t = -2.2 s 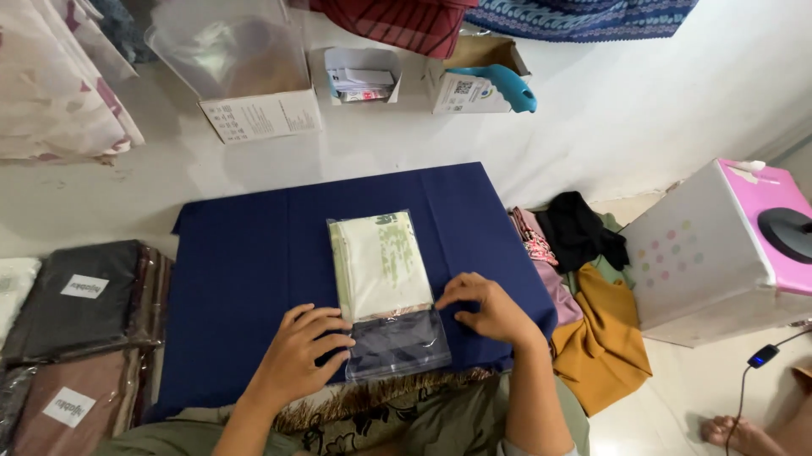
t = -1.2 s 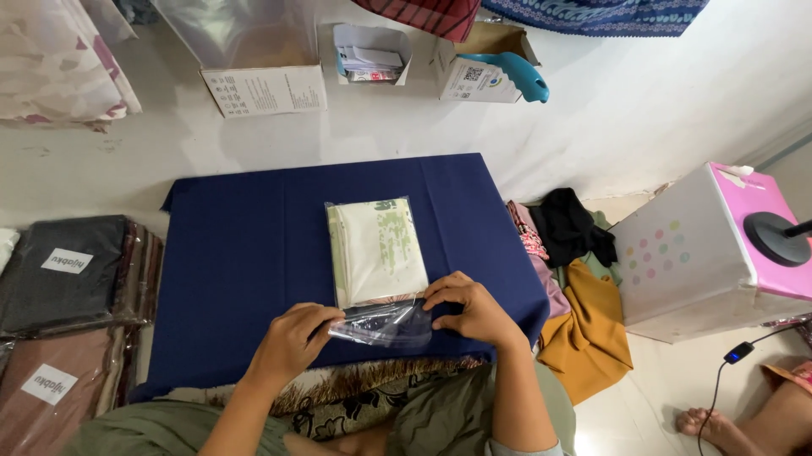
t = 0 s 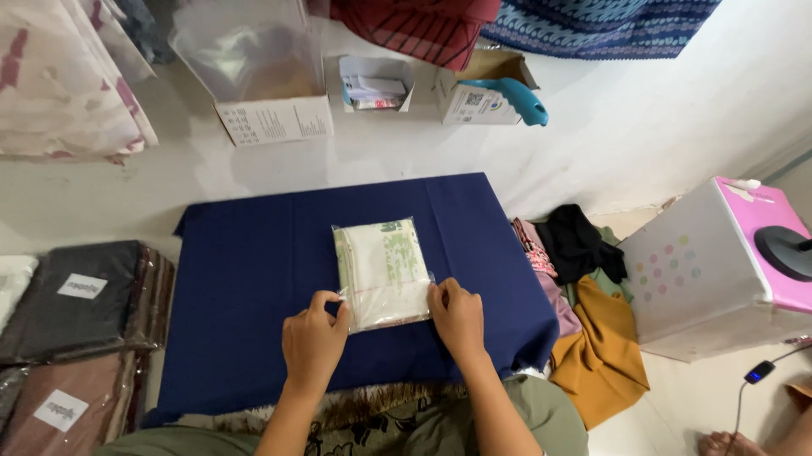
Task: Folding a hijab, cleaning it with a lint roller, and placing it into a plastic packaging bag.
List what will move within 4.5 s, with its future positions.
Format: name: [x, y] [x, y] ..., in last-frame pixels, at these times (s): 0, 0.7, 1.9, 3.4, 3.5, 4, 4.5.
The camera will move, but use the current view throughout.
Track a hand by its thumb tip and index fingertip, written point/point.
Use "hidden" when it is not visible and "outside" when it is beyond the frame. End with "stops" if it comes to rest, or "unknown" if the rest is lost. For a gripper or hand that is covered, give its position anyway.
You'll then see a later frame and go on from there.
left hand: [343, 307]/[336, 301] [404, 254]/[381, 226] unknown
right hand: [433, 286]/[444, 307] [432, 283]/[436, 284] unknown

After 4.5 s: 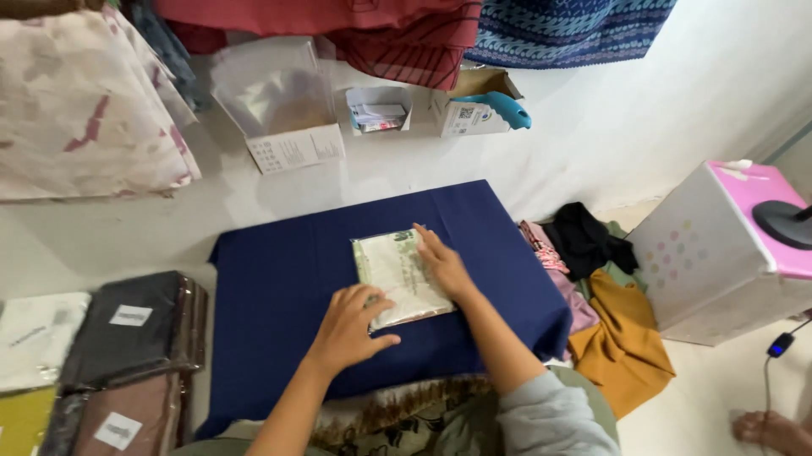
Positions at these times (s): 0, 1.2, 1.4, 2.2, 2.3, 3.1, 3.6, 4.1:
green-and-white hijab in clear plastic bag: [402, 279] [399, 268] [413, 289] [401, 293] [400, 292] [398, 294] [399, 295] [394, 307]
left hand: [397, 335]/[393, 300] [363, 310]/[371, 296] [365, 296]/[364, 287] [374, 276]/[349, 274] [379, 272]/[353, 257] [399, 279]/[387, 255] [397, 274]/[385, 253] [385, 271]/[376, 258]
right hand: [424, 252]/[417, 233] [438, 293]/[425, 283] [459, 289]/[442, 280] [428, 267]/[438, 249] [420, 265]/[429, 242] [405, 280]/[402, 253] [405, 278]/[402, 252] [442, 261]/[452, 236]

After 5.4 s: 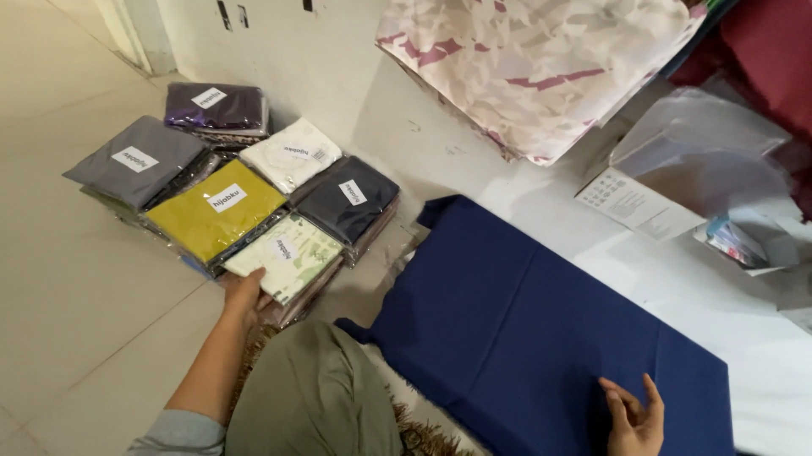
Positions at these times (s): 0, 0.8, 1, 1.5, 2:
left hand: [261, 268]/[249, 266] [325, 271]/[324, 241] [326, 274]/[327, 242] [325, 273]/[327, 241] [322, 281]/[326, 243]
right hand: [611, 389]/[643, 373] [606, 386]/[636, 368] [606, 386]/[634, 368] [600, 380]/[627, 360] [598, 383]/[624, 361]

